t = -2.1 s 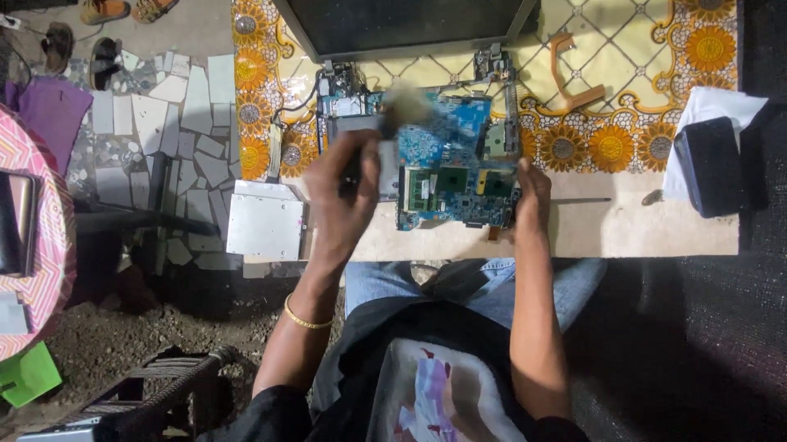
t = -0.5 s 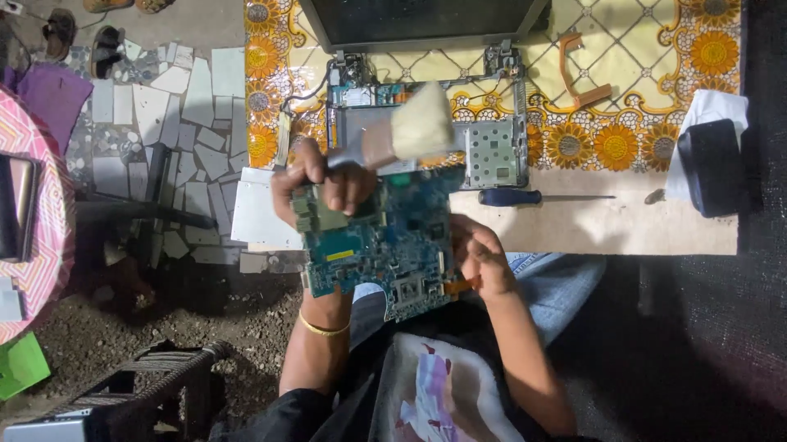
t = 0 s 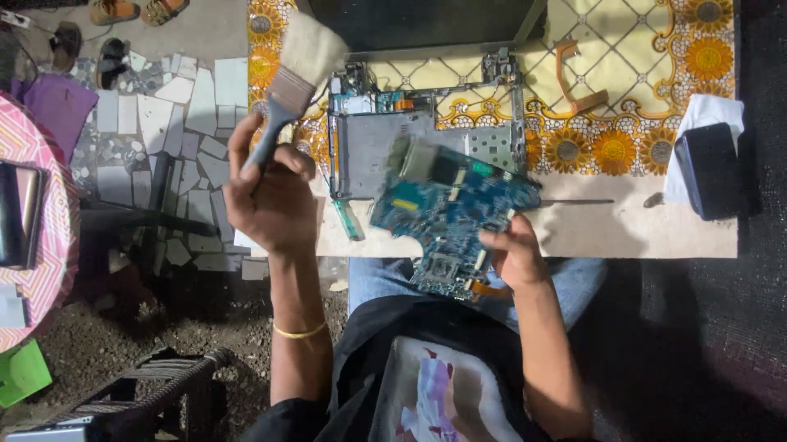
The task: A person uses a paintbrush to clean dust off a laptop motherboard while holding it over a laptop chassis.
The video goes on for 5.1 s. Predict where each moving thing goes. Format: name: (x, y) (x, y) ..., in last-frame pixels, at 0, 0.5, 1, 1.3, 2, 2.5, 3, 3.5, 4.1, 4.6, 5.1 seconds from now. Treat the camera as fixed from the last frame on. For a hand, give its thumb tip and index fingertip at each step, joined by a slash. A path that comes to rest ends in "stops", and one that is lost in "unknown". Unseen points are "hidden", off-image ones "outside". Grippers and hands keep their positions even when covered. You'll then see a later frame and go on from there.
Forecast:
paintbrush with dark handle: (283, 104) (446, 228) (403, 188) (387, 223) (406, 244) (392, 188) (409, 235) (391, 214) (391, 196) (403, 188) (408, 194)
blue laptop motherboard: (453, 215) (483, 179) (484, 193) (490, 197) (501, 202) (493, 215) (509, 196) (516, 171) (477, 159) (471, 152) (463, 159)
left hand: (252, 171)/(255, 114) (439, 236)/(439, 237) (388, 221)/(397, 220) (370, 232)/(380, 240) (407, 269)/(404, 263) (374, 242)/(384, 222) (397, 265)/(405, 254) (376, 249)/(382, 233) (403, 236)/(395, 216) (420, 232)/(410, 206) (401, 241)/(409, 214)
right hand: (479, 235)/(482, 208) (514, 166)/(529, 170) (518, 192)/(517, 196) (528, 193)/(534, 217) (527, 211)/(536, 246) (527, 219)/(540, 254) (527, 203)/(540, 230) (550, 192)/(558, 210) (521, 157)/(505, 172) (516, 134)/(499, 137) (504, 138)/(491, 159)

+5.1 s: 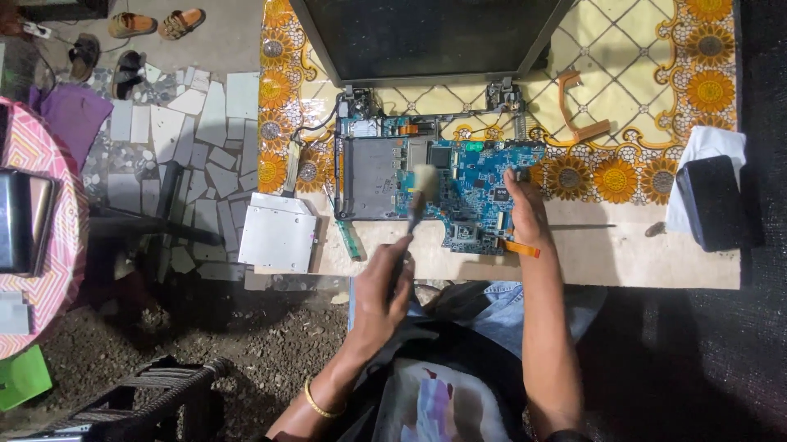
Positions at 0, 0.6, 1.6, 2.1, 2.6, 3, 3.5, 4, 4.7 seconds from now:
paintbrush with dark handle: (412, 223) (453, 233) (513, 200) (515, 188) (515, 188) (453, 199) (477, 256) (474, 263) (457, 266)
left hand: (404, 270)/(413, 243) (447, 275)/(455, 255) (495, 236)/(511, 211) (491, 231)/(511, 202) (485, 230)/(518, 202) (435, 235)/(460, 212) (466, 257)/(478, 256) (468, 263)/(475, 267) (449, 300)/(454, 294)
right hand: (508, 168)/(495, 187) (510, 168)/(517, 208) (518, 182)/(509, 194) (495, 232)/(509, 202) (490, 223)/(507, 193) (502, 192)/(516, 204) (523, 174)/(522, 171) (527, 177)/(524, 170) (531, 173)/(531, 162)

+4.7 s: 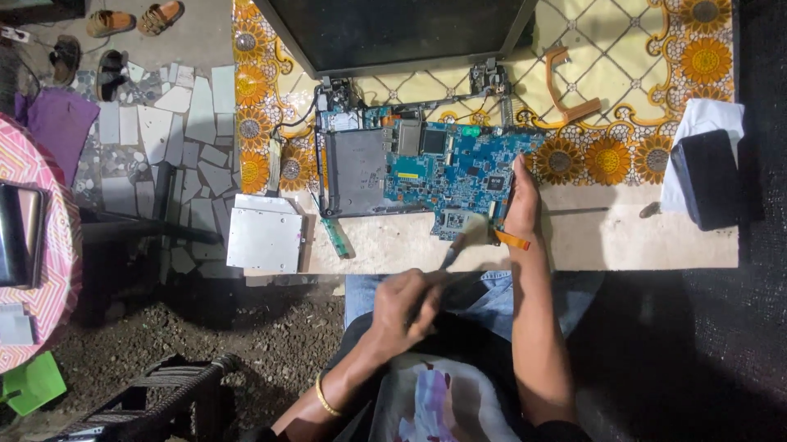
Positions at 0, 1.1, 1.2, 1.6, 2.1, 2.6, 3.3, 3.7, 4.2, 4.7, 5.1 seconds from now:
paintbrush with dark handle: (445, 263) (440, 269) (437, 266) (446, 274) (439, 283) (455, 285) (411, 224) (434, 239) (440, 241) (446, 261) (291, 194)
left hand: (438, 298)/(444, 291) (429, 279)/(430, 280) (423, 277)/(429, 279) (439, 293)/(439, 288) (433, 306)/(435, 297) (442, 313)/(442, 304) (404, 263)/(408, 259) (422, 267)/(427, 272) (433, 277)/(437, 274) (434, 292)/(435, 291) (298, 234)/(293, 210)
right hand: (521, 159)/(522, 148) (527, 152)/(533, 143) (528, 151)/(532, 142) (530, 155)/(538, 145) (526, 154)/(532, 143) (528, 164)/(532, 151) (529, 158)/(535, 147) stops

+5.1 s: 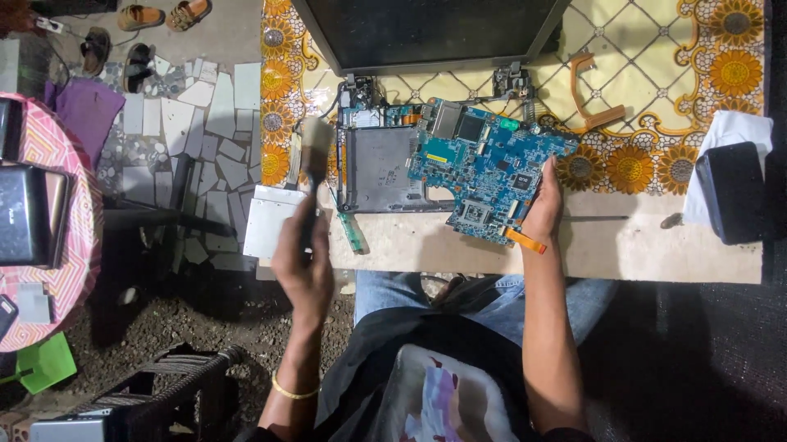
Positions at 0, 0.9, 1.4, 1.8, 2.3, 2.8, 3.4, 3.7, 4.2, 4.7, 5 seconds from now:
paintbrush with dark handle: (311, 184) (277, 218) stops
blue laptop motherboard: (489, 165) (489, 162) (439, 204) (441, 229) (403, 180) (407, 198) (402, 233) (406, 230) (419, 191) (418, 207) (423, 209)
left hand: (316, 224)/(313, 200) (303, 248)/(290, 235) (371, 227)/(365, 193) (366, 238)/(380, 233) (363, 225)/(363, 228) (365, 238)/(362, 246) (358, 249)/(363, 257) (358, 227)/(363, 242) (370, 184)/(367, 199) (375, 180)/(368, 199) (371, 185)/(361, 205)
right hand: (550, 161)/(557, 150) (554, 155)/(559, 145) (513, 177)/(513, 165) (507, 196)/(478, 182) (505, 228)/(485, 229) (536, 260)/(513, 264) (542, 266)/(512, 270) (534, 182)/(521, 185) (484, 111)/(478, 97) (488, 121)/(485, 112) (489, 122)/(487, 116)

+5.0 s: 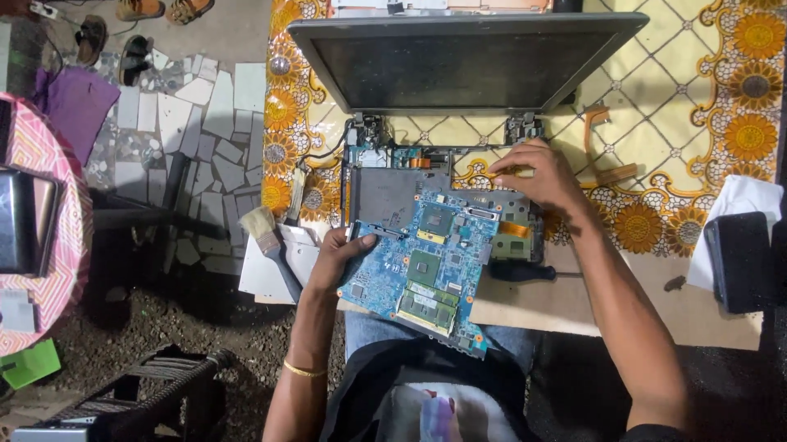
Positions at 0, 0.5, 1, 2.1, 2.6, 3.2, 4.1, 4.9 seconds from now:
blue laptop motherboard: (424, 264) (434, 268) (472, 224) (458, 218) (457, 209) (448, 205) (451, 189) (452, 187)
left hand: (374, 237)/(362, 255) (405, 229)/(391, 245) (466, 165)/(452, 173) (424, 193)/(409, 177) (431, 187)/(423, 167) (423, 181)/(405, 160) (424, 166)/(401, 147) (423, 161)/(406, 142)
right hand: (497, 180)/(495, 172) (503, 169)/(501, 162) (510, 183)/(510, 170) (525, 165)/(525, 160) (530, 178)/(528, 171) (519, 185)/(531, 167) (515, 188)/(519, 182) (513, 192)/(519, 185)

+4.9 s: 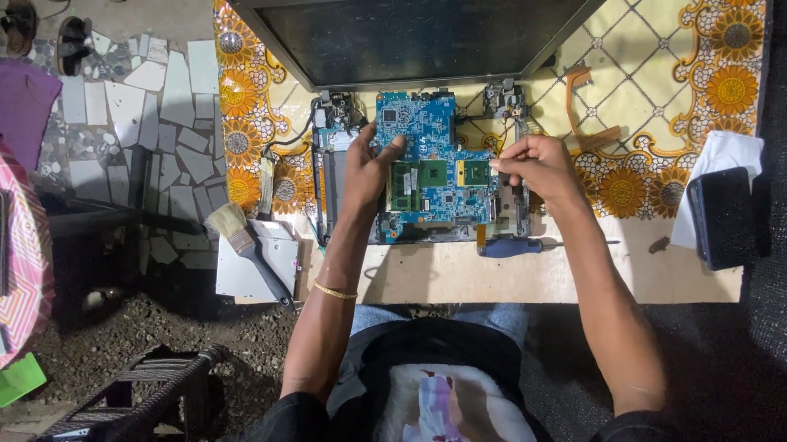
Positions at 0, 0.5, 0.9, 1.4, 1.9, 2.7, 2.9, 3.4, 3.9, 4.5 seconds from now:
blue laptop motherboard: (432, 166) (431, 165) (428, 165) (427, 162) (427, 160) (435, 166) (436, 159) (453, 143) (484, 128) (478, 109)
left hand: (398, 141)/(379, 120) (393, 136)/(380, 117) (393, 135)/(380, 115) (393, 131)/(377, 113) (391, 127)/(377, 115) (382, 156)/(372, 147) (378, 147)/(362, 137) (373, 125)/(376, 123) (394, 127)/(377, 121) (389, 113)/(387, 104)
right hand: (496, 166)/(502, 158) (498, 168)/(500, 161) (502, 167)/(501, 163) (494, 174)/(496, 160) (492, 170)/(498, 155) (537, 148)/(512, 127) (550, 161)/(520, 140) (504, 154)/(511, 137) (508, 164)/(508, 156) (508, 165)/(511, 167)

